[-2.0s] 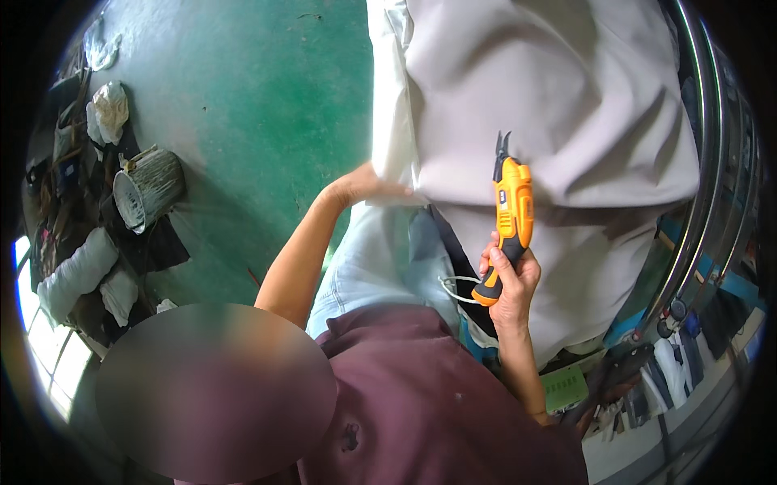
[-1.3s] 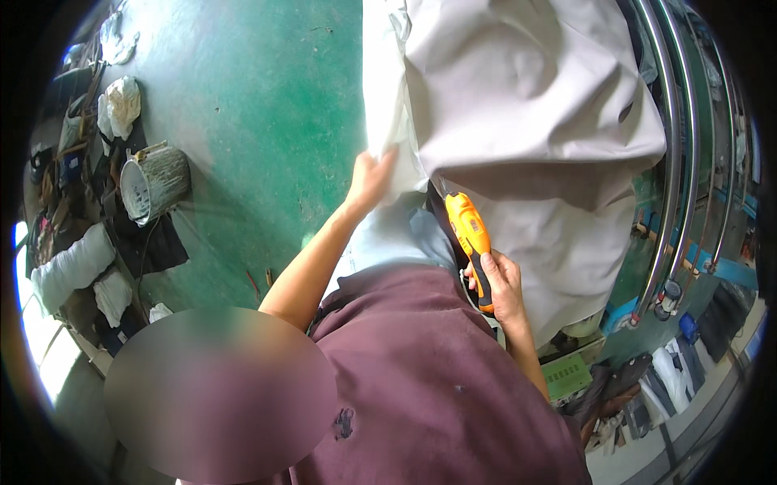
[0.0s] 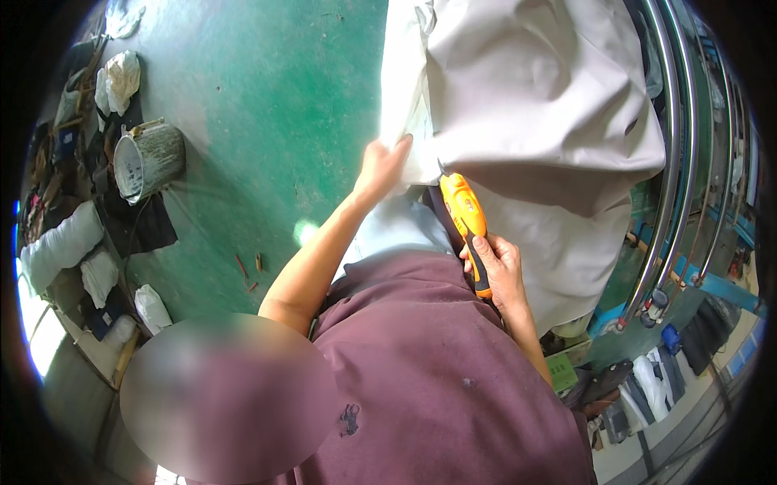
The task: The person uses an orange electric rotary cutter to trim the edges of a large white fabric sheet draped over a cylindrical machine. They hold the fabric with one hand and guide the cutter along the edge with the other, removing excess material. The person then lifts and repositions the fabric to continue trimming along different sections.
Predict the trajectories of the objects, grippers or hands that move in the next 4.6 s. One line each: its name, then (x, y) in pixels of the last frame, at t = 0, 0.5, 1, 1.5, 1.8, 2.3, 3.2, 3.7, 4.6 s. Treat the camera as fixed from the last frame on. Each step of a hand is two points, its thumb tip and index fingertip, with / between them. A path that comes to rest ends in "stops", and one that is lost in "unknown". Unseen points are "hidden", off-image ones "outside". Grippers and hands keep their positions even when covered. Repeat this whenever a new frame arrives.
orange electric cutter: (466, 222) (462, 199) (457, 177) (447, 149) (443, 132) (445, 106) (431, 95) (428, 82) (422, 48)
large white fabric sheet: (528, 127) (528, 122) (525, 121) (524, 108) (521, 101) (521, 96) (526, 88) (526, 63) (522, 50)
left hand: (407, 141)/(407, 143) (404, 145)/(404, 146) (402, 145)/(401, 144) (397, 151)/(398, 150) (386, 151)/(388, 154) (378, 149)/(383, 157) (386, 51)/(405, 63) (402, 63)/(407, 67) (383, 61)/(389, 62)
right hand: (475, 238)/(466, 244) (473, 211)/(460, 221) (466, 185)/(453, 197) (456, 156)/(444, 168) (450, 140)/(437, 153) (451, 111)/(439, 127) (432, 111)/(430, 126) (426, 95)/(421, 111) (414, 56)/(409, 77)

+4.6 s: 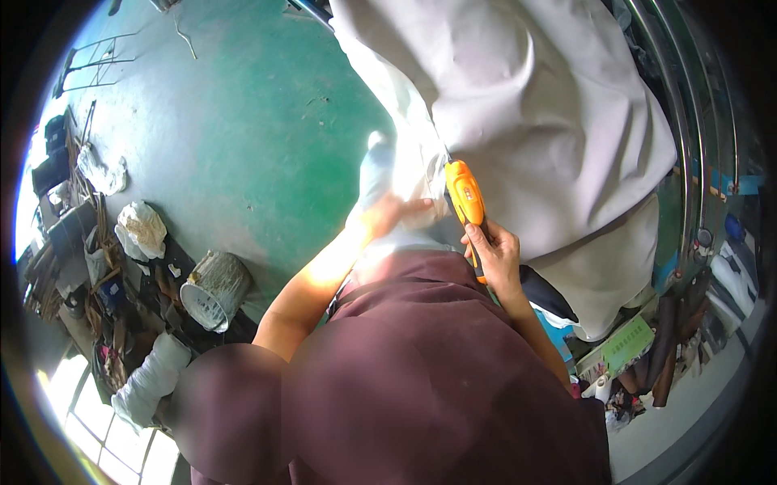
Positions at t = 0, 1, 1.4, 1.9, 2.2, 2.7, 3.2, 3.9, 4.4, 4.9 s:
orange electric cutter: (466, 204) (456, 178) (457, 173) (458, 176) (459, 177) (455, 177) (453, 176) (450, 173) (437, 164) (430, 161)
large white fabric sheet: (540, 145) (521, 130) (514, 115) (510, 109) (511, 114) (502, 113) (500, 116) (501, 121) (488, 115) (479, 114)
left hand: (426, 198)/(426, 186) (425, 215)/(418, 190) (390, 128)/(401, 142) (394, 82)/(421, 96) (421, 117)/(416, 121) (396, 117)/(398, 115) (392, 122)/(395, 117) (394, 133)/(406, 148) (384, 137)/(396, 139) (373, 149)/(384, 150)
right hand: (468, 225)/(467, 234) (462, 186)/(460, 201) (465, 188)/(463, 200) (463, 193)/(461, 206) (462, 193)/(460, 207) (460, 195)/(459, 205) (458, 193)/(459, 204) (454, 186)/(454, 200) (442, 176)/(444, 190) (435, 172)/(437, 188)

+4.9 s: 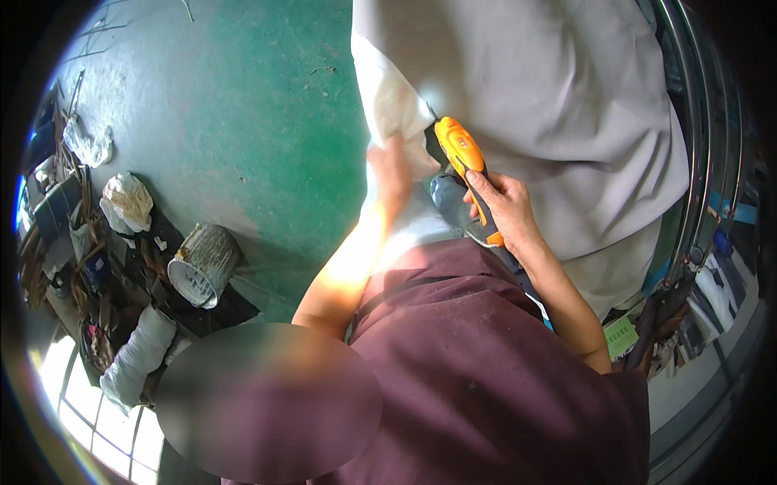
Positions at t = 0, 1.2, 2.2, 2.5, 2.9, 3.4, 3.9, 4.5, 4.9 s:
orange electric cutter: (464, 160) (450, 141) (421, 102) (409, 89) (408, 92) (420, 93) (423, 90) (412, 89) (405, 71)
large white fabric sheet: (534, 127) (519, 112) (494, 71) (497, 62) (494, 50) (503, 42) outside outside hidden
left hand: (395, 136)/(405, 138) (385, 135)/(385, 125) (395, 140)/(401, 129) (403, 150)/(412, 145) (404, 157)/(422, 140) (413, 131)/(432, 129) (326, 39)/(347, 35) (271, 17)/(282, 21) (223, 8)/(236, 9)
right hand: (470, 174)/(466, 188) (461, 164)/(464, 172) (428, 115)/(439, 130) (415, 101)/(428, 118) (403, 128)/(426, 122) (426, 137)/(433, 126) (441, 140)/(443, 128) (434, 133)/(438, 113) (444, 92)/(435, 100)

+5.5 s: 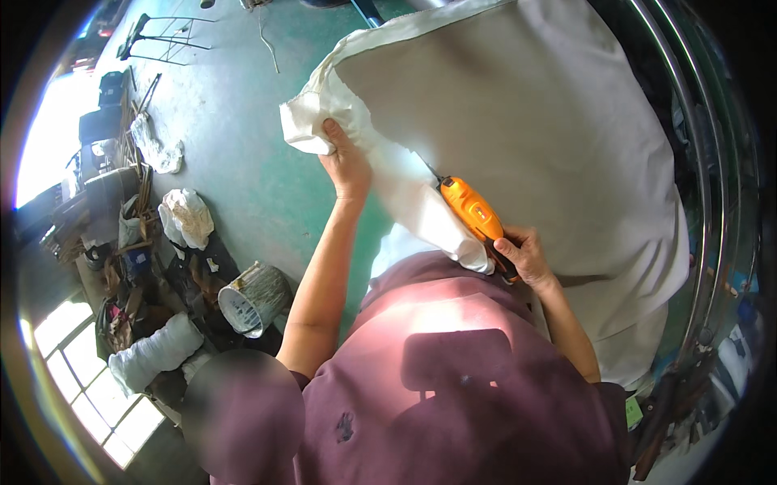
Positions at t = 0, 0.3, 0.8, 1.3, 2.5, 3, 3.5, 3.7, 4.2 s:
orange electric cutter: (474, 215) (471, 212) (459, 192) (454, 190) (431, 155) (430, 161) (450, 147) (453, 149) (400, 154)
large white fabric sheet: (522, 158) (529, 159) (530, 154) (525, 153) (531, 155) (529, 135) (562, 146) (569, 152) (570, 150)
left hand: (326, 119)/(335, 108) (329, 121)/(339, 109) (337, 125)/(347, 115) (337, 124)/(346, 117) (378, 170)/(384, 159) (363, 147)/(364, 132) (365, 121)/(364, 130) (365, 139)/(366, 142) (363, 127)/(375, 132)
right hand: (495, 240)/(489, 243) (493, 236)/(485, 238) (483, 219)/(474, 224) (477, 220)/(476, 225) (452, 170)/(438, 185) (436, 188)/(437, 194) (448, 178)/(444, 184) (451, 178)/(447, 185) (378, 175)/(379, 175)

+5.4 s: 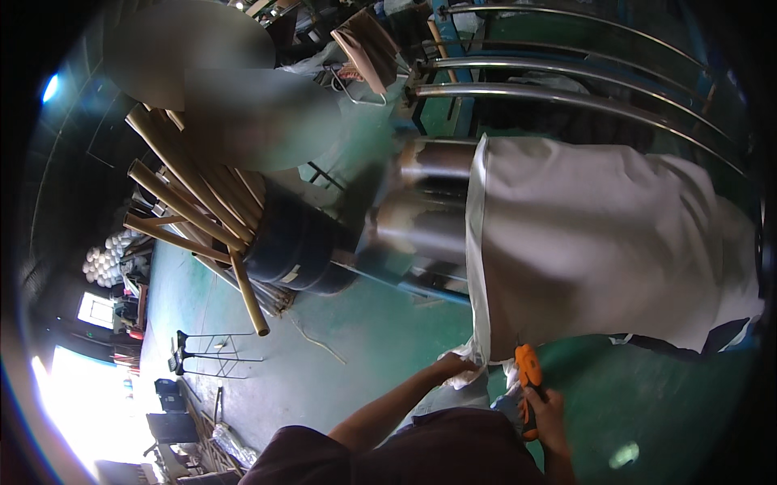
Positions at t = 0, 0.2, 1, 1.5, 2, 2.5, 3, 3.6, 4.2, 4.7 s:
orange electric cutter: (529, 376) (523, 377) (516, 392) (509, 398) (507, 396) (507, 390) (504, 382) (495, 356) (499, 305) (504, 268)
large white fabric sheet: (595, 242) (602, 242) (594, 289) (590, 293) (589, 296) (587, 293) (583, 293) (577, 282) (573, 252) (575, 219)
left hand: (476, 370)/(470, 370) (484, 368)/(478, 372) (477, 352)/(480, 366) (478, 351)/(479, 366) (478, 351)/(478, 364) (481, 347)/(483, 361) (481, 349)/(485, 364) (463, 349)/(467, 365) (440, 338)/(442, 357) (398, 330)/(408, 341)
right hand: (528, 389)/(524, 400) (523, 390)/(520, 400) (521, 399)/(513, 415) (521, 406)/(508, 422) (517, 405)/(507, 420) (518, 399)/(503, 414) (514, 392)/(500, 408) (504, 361)/(491, 377) (507, 308)/(497, 326) (513, 267)/(504, 288)

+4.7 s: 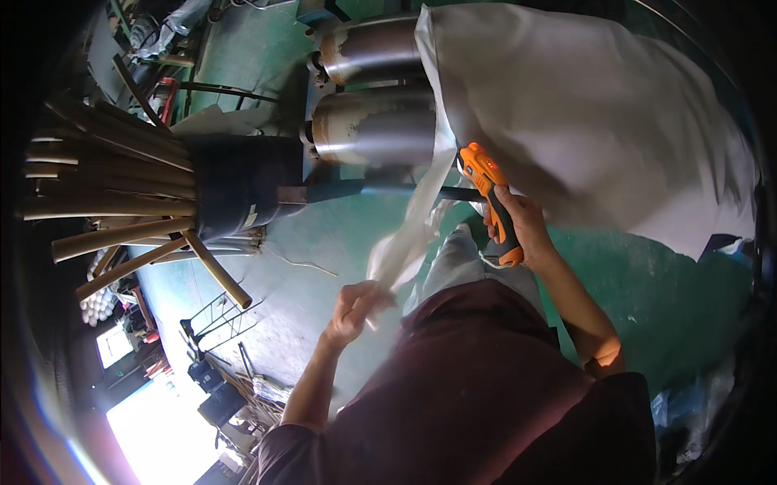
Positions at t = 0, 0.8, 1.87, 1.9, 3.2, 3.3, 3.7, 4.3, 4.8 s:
orange electric cutter: (487, 186) (459, 149) (449, 133) (448, 131) (437, 76) (437, 85) (438, 98) (444, 108) (438, 121)
large white fabric sheet: (583, 127) (569, 81) (543, 66) (542, 65) (525, 55) (527, 56) (530, 62) (532, 64) (543, 75)
left hand: (375, 291)/(390, 298) (383, 130)/(380, 127) (425, 108)/(422, 114) (426, 108)/(422, 114) (401, 143)/(398, 145) (399, 140)/(396, 140) (420, 57)/(416, 68) (422, 55)/(423, 66) (411, 78)/(428, 88)
right hand: (499, 185)/(491, 210) (462, 155)/(459, 178) (450, 148)/(446, 165) (450, 145)/(446, 162) (441, 79)/(439, 102) (441, 89)/(441, 109) (439, 105)/(439, 124) (445, 134)/(459, 124) (434, 149)/(439, 147)

